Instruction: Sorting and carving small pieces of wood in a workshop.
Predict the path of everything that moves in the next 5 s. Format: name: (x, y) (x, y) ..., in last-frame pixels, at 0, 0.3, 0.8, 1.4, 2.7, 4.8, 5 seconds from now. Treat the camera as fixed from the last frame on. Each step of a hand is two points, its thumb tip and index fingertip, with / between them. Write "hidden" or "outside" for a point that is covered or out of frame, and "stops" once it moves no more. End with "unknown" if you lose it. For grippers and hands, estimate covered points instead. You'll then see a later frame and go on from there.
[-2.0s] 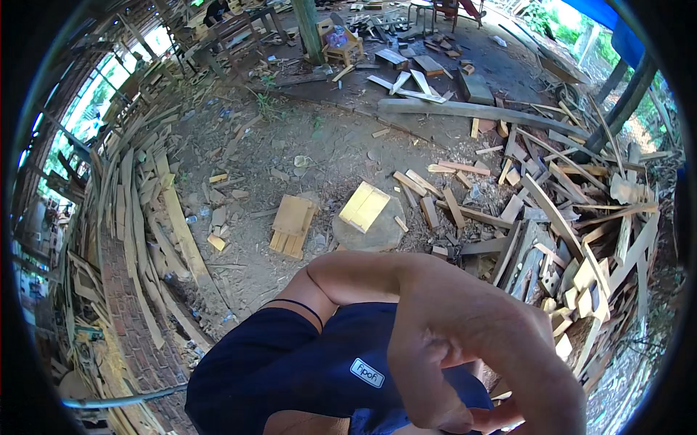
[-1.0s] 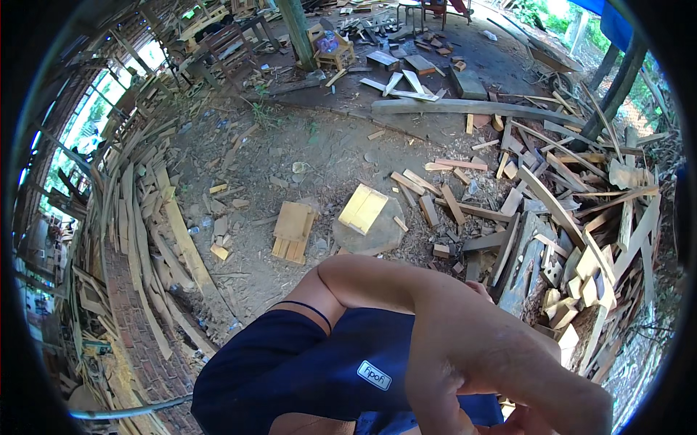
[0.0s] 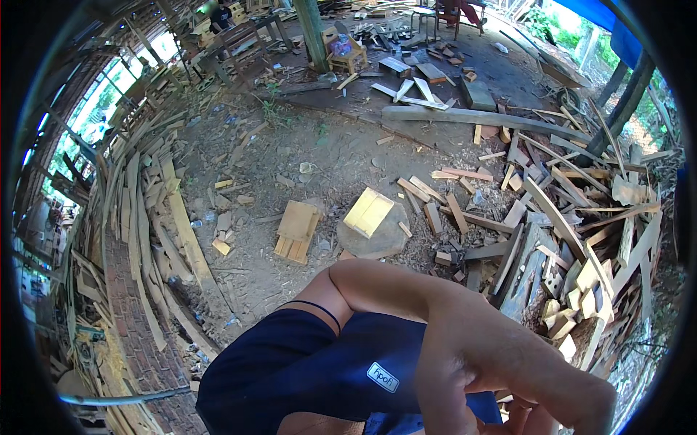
left hand: outside outside (462, 434)/outside (473, 431)/outside unknown

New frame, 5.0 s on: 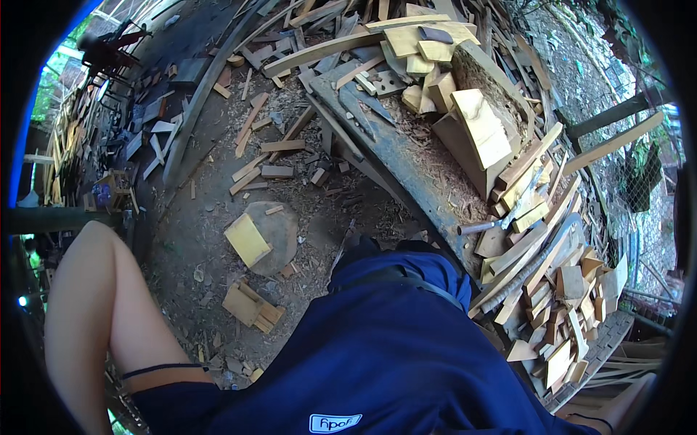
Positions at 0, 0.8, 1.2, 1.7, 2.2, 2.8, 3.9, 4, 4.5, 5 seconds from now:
chisel with dark wooden handle: (477, 227) (477, 227) (477, 227) (477, 227) (477, 227) (477, 227) (463, 229) (463, 227) (530, 202) (553, 161)
flat grey-brown wood slat: hidden hidden hidden hidden (523, 241) (530, 237) (547, 236) stops
long pale curved wood strip: (532, 240) (532, 240) (532, 240) (532, 240) (532, 240) (540, 230) (562, 210) stops
left hand: outside (265, 145)/(259, 127) (323, 262)/(327, 253) (330, 226)/(329, 218) (392, 215)/(394, 205) (441, 172)/(436, 163) (450, 148)/(444, 154) (450, 149)/(444, 154) (450, 146)/(447, 149) (449, 144)/(445, 144)

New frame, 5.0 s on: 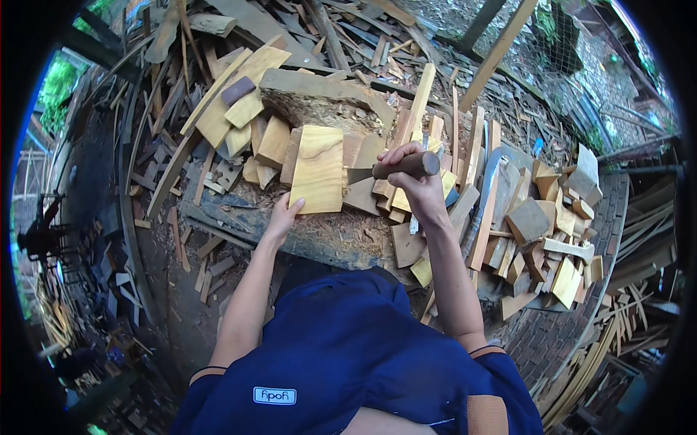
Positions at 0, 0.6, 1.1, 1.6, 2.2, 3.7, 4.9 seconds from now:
chisel with dark wooden handle: (399, 167) (359, 133) (387, 211) (376, 240) stops
flat grey-brown wood slat: (462, 212) (462, 212) (462, 212) (462, 212) (462, 212) (462, 212) (416, 199)
short narrow yellow wood slat: (445, 186) (445, 186) (445, 186) (445, 186) (441, 189) (405, 170) (405, 170)
long orange-brown curved wood strip: (487, 212) (487, 212) (487, 212) (487, 212) (487, 212) (492, 213) (498, 201)
left hand: (303, 199)/(304, 196) (306, 200)/(306, 196) (301, 197)/(298, 192) (291, 196)/(292, 194) (284, 196)/(285, 195) (279, 193)/(279, 191) (281, 192)/(280, 190)
right hand: (390, 179)/(392, 162) (339, 145)/(346, 138) (386, 215)/(383, 200) (354, 244)/(350, 229) (417, 200)/(438, 195) (466, 233)/(479, 229) (403, 233)/(427, 214)

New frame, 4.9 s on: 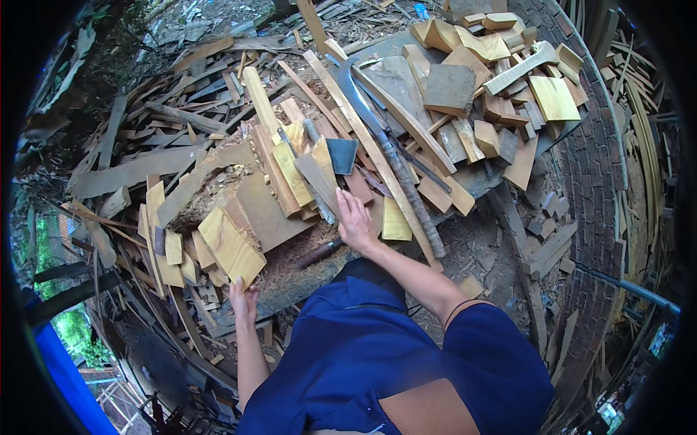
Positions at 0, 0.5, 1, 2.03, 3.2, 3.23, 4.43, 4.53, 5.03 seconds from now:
yellow-topped angular wood block: (232, 247) (234, 247) (233, 248) (233, 247) (236, 245) (236, 245) (246, 246) stops
flat file with white wrapped handle: (303, 174) (303, 174) (303, 174) (303, 174) (303, 174) (303, 174) (270, 183) (254, 194) (254, 234)
long-handled billhook knife: (387, 147) (381, 135) (370, 149) (354, 159) stops
flat grey-brown wood slat: (321, 187) (332, 200) stops
long pale curved wood strip: (372, 152) (366, 140) (351, 124) (319, 156) stops
slender blue-grey metal tool: (419, 166) (419, 166) (419, 166) (399, 156) (384, 181) (383, 181) (374, 178) stops
left hand: (238, 277)/(239, 275) (240, 277)/(241, 274) (239, 279)/(240, 275) (240, 278)/(240, 277) (242, 278)/(244, 275) (242, 278)/(244, 275) (230, 246)/(212, 244) (231, 235)/(214, 232) (231, 233)/(213, 230)
right hand: (346, 218)/(344, 187) (393, 173)/(403, 154) (386, 192)/(395, 172) (380, 163)/(379, 153) (388, 159)/(397, 153) (388, 160)/(395, 150) (311, 209)/(310, 213) (300, 229)/(304, 230) (297, 255)/(300, 248)

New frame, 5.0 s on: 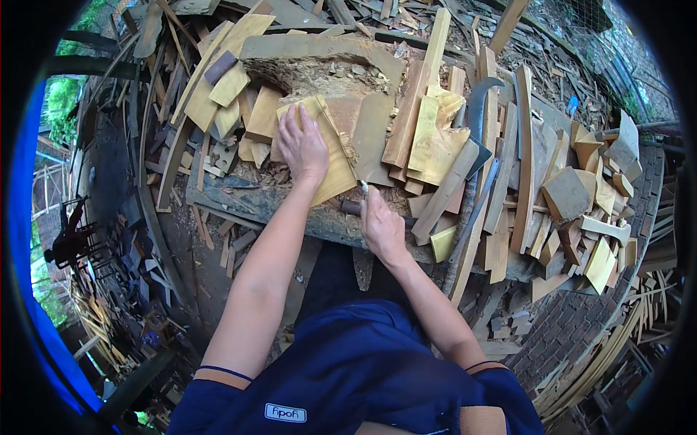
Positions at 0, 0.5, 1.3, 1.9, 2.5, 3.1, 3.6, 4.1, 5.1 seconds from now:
flat file with white wrapped handle: (344, 150) (341, 146) (350, 141) (364, 171) (351, 139) (358, 160) (349, 135) (360, 133) (319, 92)
left hand: (315, 125)/(300, 106) (315, 122)/(300, 104) (320, 119)/(305, 101) (320, 120)/(306, 101) (320, 119)/(306, 100) (320, 119)/(307, 99) (321, 119)/(307, 99) (325, 119)/(313, 99) (291, 146)/(276, 129)
right hand: (364, 204)/(372, 200) (358, 197)/(366, 195) (369, 206)/(376, 203) (370, 212)/(374, 203) (366, 205)/(372, 199) (368, 210)/(375, 201) (364, 200)/(371, 189) (370, 196)/(375, 187) (339, 143)/(342, 149)

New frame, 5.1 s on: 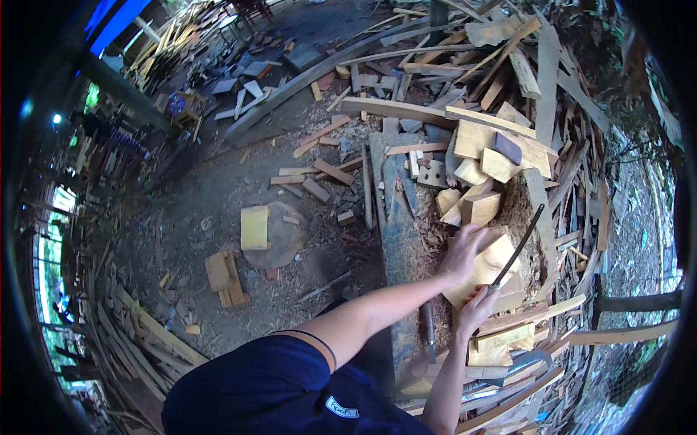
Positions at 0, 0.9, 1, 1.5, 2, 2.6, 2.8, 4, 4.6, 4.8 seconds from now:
flat file with white wrapped handle: (516, 252) (507, 230) (508, 231) (507, 232) (508, 232) (505, 230) (502, 246) hidden hidden hidden
thick yellow wood block with seam: (255, 228) (255, 228) (255, 228) (255, 228) (255, 228) (255, 228) (255, 228) (266, 232) (262, 207) (242, 187)
left hand: (471, 246)/(482, 230) (268, 273)/(257, 259) (268, 271)/(256, 258) (267, 276)/(255, 266) (273, 272)/(258, 260) (266, 273)/(252, 259) (266, 282)/(252, 267) (260, 236)/(250, 233) (252, 225)/(254, 222) (226, 204)/(234, 199)
right hand: (488, 287)/(482, 290) (494, 266)/(510, 262) (494, 266)/(509, 261) (492, 266)/(508, 261) (495, 268)/(509, 262) (494, 269)/(508, 264) (488, 283)/(505, 276) (366, 317)/(374, 299) (263, 211)/(274, 200) (248, 185)/(261, 181)

